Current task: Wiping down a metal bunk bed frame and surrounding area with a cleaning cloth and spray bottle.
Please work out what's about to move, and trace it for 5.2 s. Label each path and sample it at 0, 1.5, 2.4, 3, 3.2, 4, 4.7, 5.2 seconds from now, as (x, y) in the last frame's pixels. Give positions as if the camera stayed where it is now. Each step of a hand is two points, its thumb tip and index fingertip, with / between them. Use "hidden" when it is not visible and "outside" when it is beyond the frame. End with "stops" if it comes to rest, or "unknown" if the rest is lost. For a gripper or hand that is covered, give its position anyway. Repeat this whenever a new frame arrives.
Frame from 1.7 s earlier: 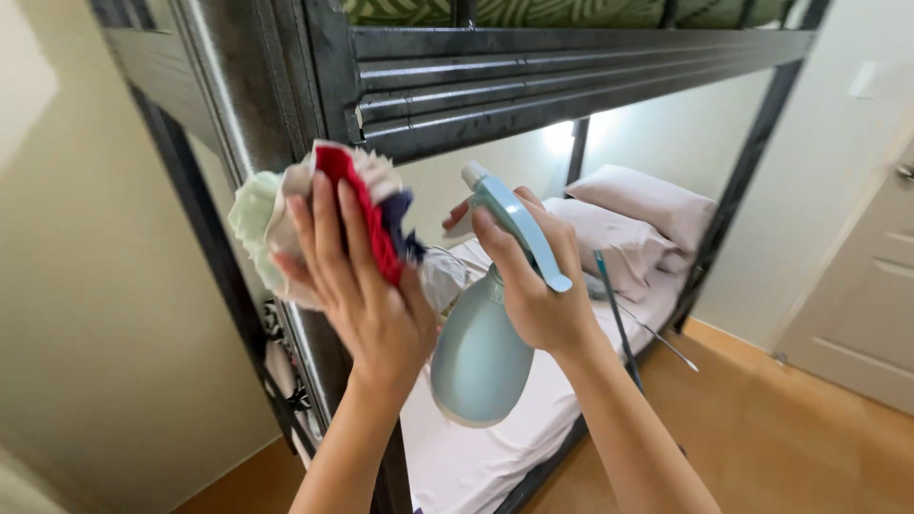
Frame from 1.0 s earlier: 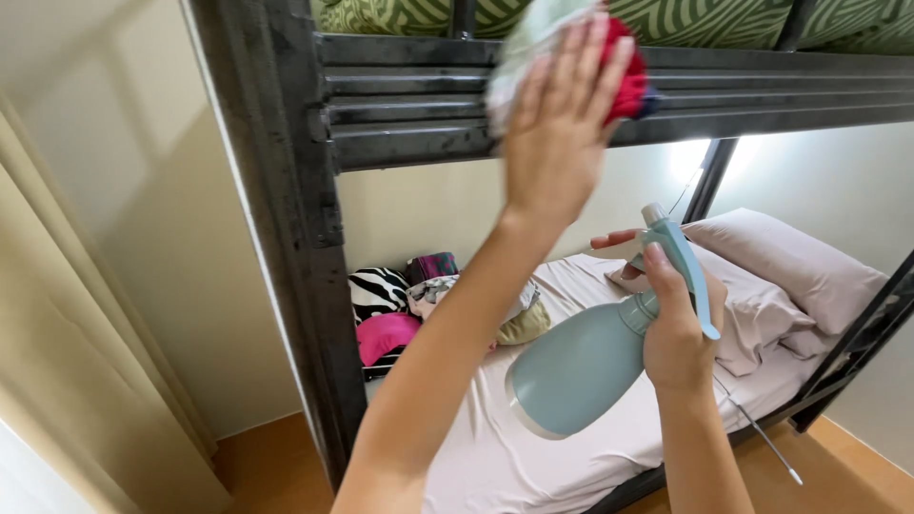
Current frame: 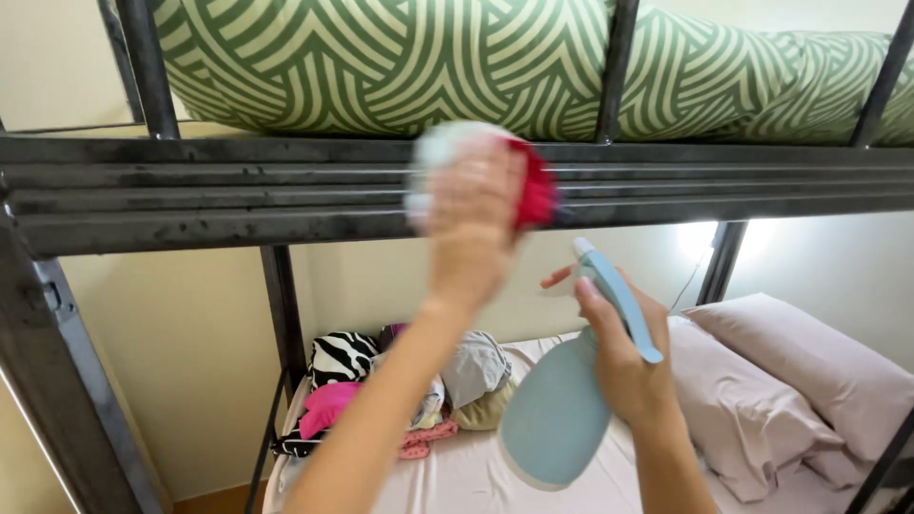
round multicolored cleaning cloth: (483, 178) (714, 201) (796, 169) (696, 175) (812, 171) outside outside outside
light blue spray bottle: (568, 385) (745, 346) (880, 314) (895, 317) (899, 309) outside outside outside
left hand: (510, 218)/(506, 158) (713, 234)/(741, 182) (815, 201)/(817, 147) (724, 189)/(717, 139) (815, 203)/(840, 150) outside outside outside
right hand: (584, 283)/(562, 276) (771, 259)/(738, 252) (887, 236)/(850, 238) (902, 248)/(862, 251) (913, 245)/(872, 246) outside outside outside

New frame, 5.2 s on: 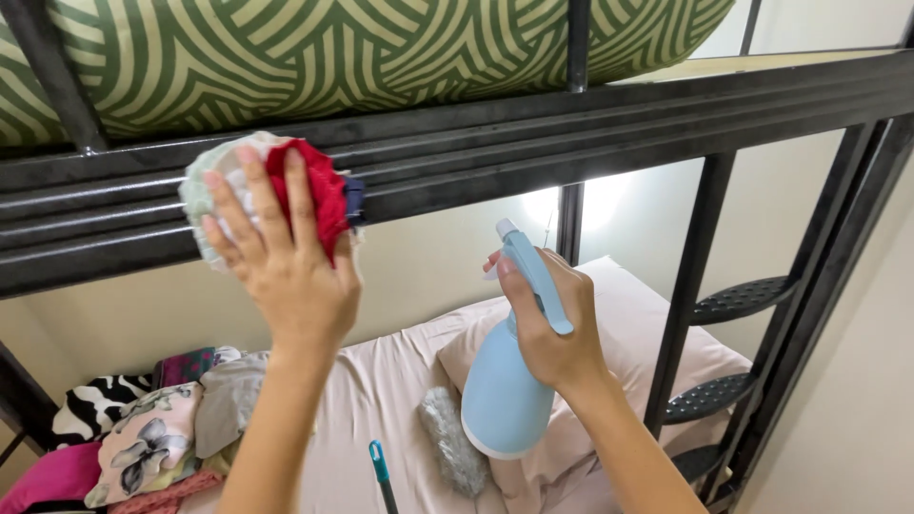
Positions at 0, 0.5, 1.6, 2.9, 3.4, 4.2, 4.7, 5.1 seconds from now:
round multicolored cleaning cloth: (271, 203) (552, 140) (628, 131) outside outside (690, 228) (643, 319) (608, 278)
light blue spray bottle: (513, 364) (588, 311) outside outside outside outside (857, 375) (795, 355)
left hand: (346, 220)/(292, 154) (569, 170)/(577, 110) (655, 162)/(657, 96) outside outside (711, 231)/(676, 228) (643, 318)/(657, 329) (602, 279)/(611, 275)
right hand: (510, 265)/(496, 264) (622, 228)/(595, 228) outside/(890, 211) outside outside outside/(909, 201) (807, 315)/(778, 320) (751, 294)/(728, 298)

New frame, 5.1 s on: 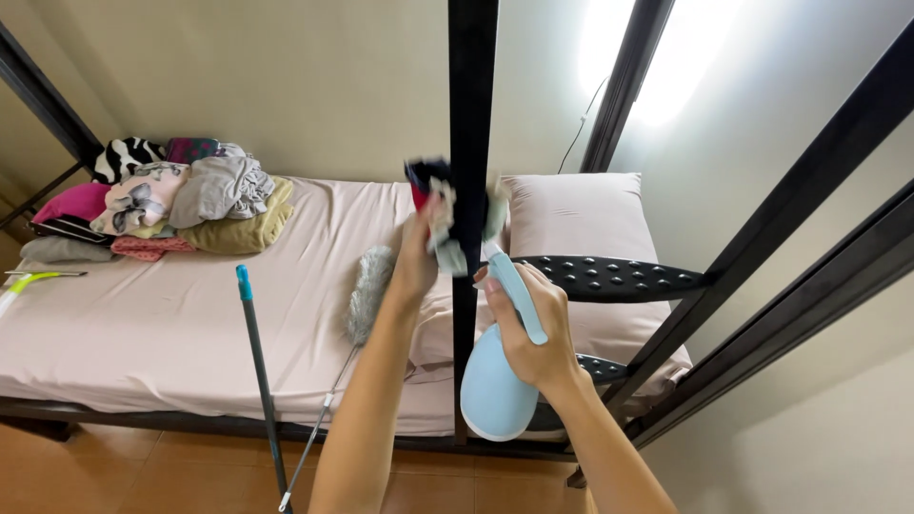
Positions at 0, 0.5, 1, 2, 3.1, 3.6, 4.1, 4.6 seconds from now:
round multicolored cleaning cloth: (446, 211) (493, 178) (596, 276) (662, 289) (554, 262) (438, 276) (457, 303) (480, 357)
light blue spray bottle: (501, 367) (526, 403) (630, 452) (692, 493) (706, 489) (612, 463) (594, 452) (642, 493)
left hand: (429, 210)/(458, 209) (517, 222)/(490, 166) (631, 305)/(604, 278) (716, 306)/(666, 261) (552, 263)/(571, 239) (438, 303)/(453, 272) (460, 320)/(454, 292) (511, 369)/(499, 338)
right hand: (493, 282)/(484, 277) (536, 339)/(522, 326) (669, 388)/(650, 371) (723, 423)/(695, 405) (707, 426)/(684, 414) (607, 404)/(590, 393) (586, 391)/(571, 383) (630, 424)/(614, 418)

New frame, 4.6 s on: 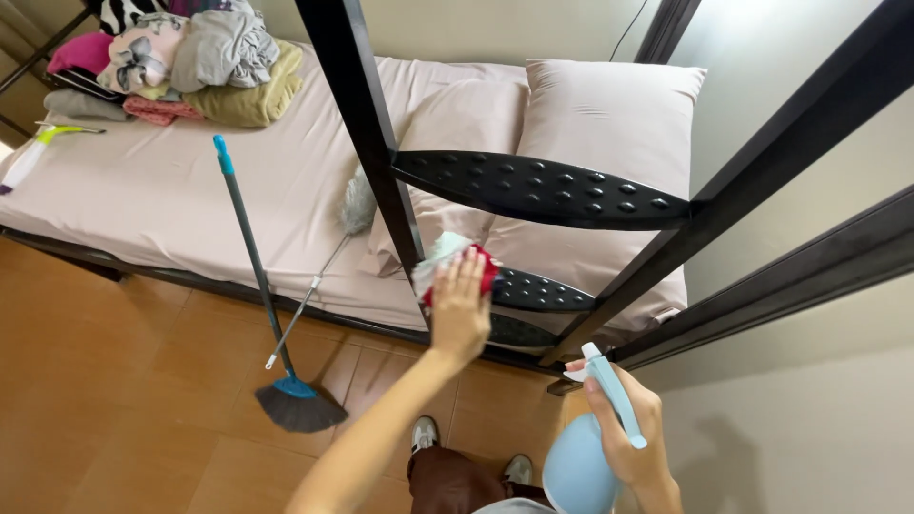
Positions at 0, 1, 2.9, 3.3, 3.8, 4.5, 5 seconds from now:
round multicolored cleaning cloth: (456, 271) (577, 312) (467, 278) (463, 242) (426, 270) (687, 265) (743, 185)
light blue spray bottle: (586, 450) (674, 479) (587, 363) (578, 440) (540, 454) outside (776, 435)
left hand: (489, 289)/(480, 253) (603, 343)/(595, 306) (446, 246)/(454, 257) (435, 219)/(452, 223) (411, 277)/(435, 264) (764, 293)/(738, 231) (769, 122)/(757, 173)
right hand: (593, 376)/(579, 366) (698, 407)/(678, 392) (574, 368)/(564, 358) (581, 402)/(569, 388) (543, 398)/(527, 385) (724, 483)/(701, 453) (821, 343)/(799, 316)

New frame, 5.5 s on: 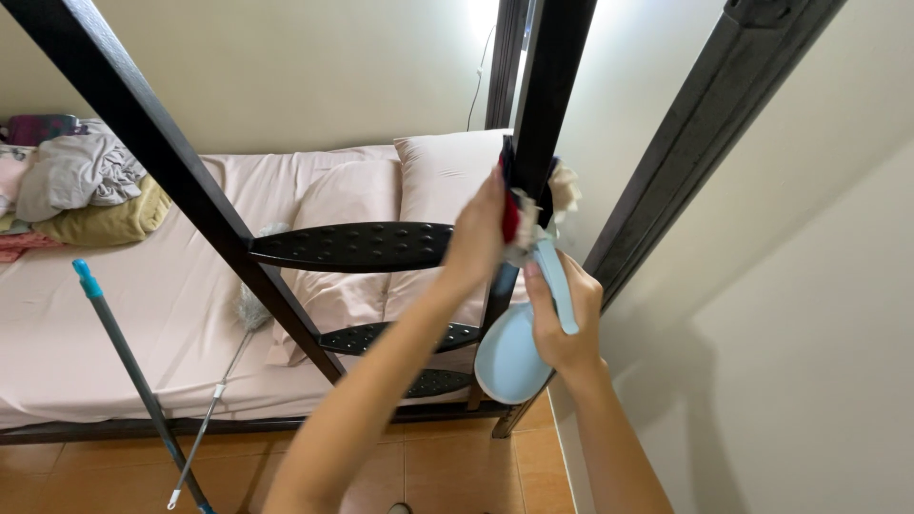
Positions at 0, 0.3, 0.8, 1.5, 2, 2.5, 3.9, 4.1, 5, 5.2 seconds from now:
round multicolored cleaning cloth: (531, 200) (533, 125) (510, 272) (493, 307) (495, 286) (506, 318) (310, 31) outside outside outside
light blue spray bottle: (518, 340) (546, 389) (558, 427) (591, 465) (621, 486) (598, 486) (769, 169) (796, 224) (850, 360) (806, 367)
left hand: (499, 177)/(522, 203) (551, 147)/(499, 98) (517, 316)/(520, 288) (500, 305)/(483, 278) (503, 273)/(486, 261) (528, 315)/(520, 304) (395, 48)/(416, 24) outside outside outside
right hand: (534, 264)/(528, 264) (582, 319)/(560, 305) (585, 359)/(564, 346) (612, 404)/(590, 387) (648, 424)/(627, 403) (612, 423)/(591, 400) outside outside/(866, 23) outside outside/(881, 255)

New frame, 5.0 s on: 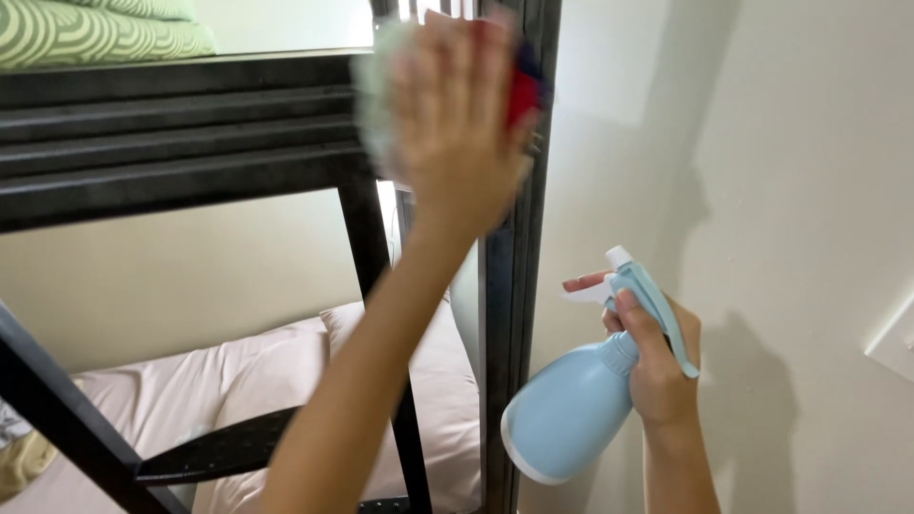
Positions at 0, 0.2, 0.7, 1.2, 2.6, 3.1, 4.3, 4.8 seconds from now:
round multicolored cleaning cloth: (450, 93) (553, 141) (546, 301) (497, 346) (512, 378) (512, 360) (506, 260) hidden
light blue spray bottle: (578, 393) (578, 407) (645, 490) (653, 484) (621, 465) (610, 438) (642, 259) (688, 190)
left hand: (523, 99)/(476, 23) (588, 172)/(562, 128) (577, 327)/(566, 292) (484, 327)/(504, 353) (524, 395)/(536, 363) (529, 372)/(541, 336) (538, 297)/(541, 247) unknown
right hand: (629, 282)/(593, 284) (633, 313)/(602, 309) (673, 417)/(640, 409) (670, 413)/(636, 408) (610, 416)/(591, 416) (602, 399)/(584, 399) (664, 162)/(627, 170) (734, 73)/(686, 93)

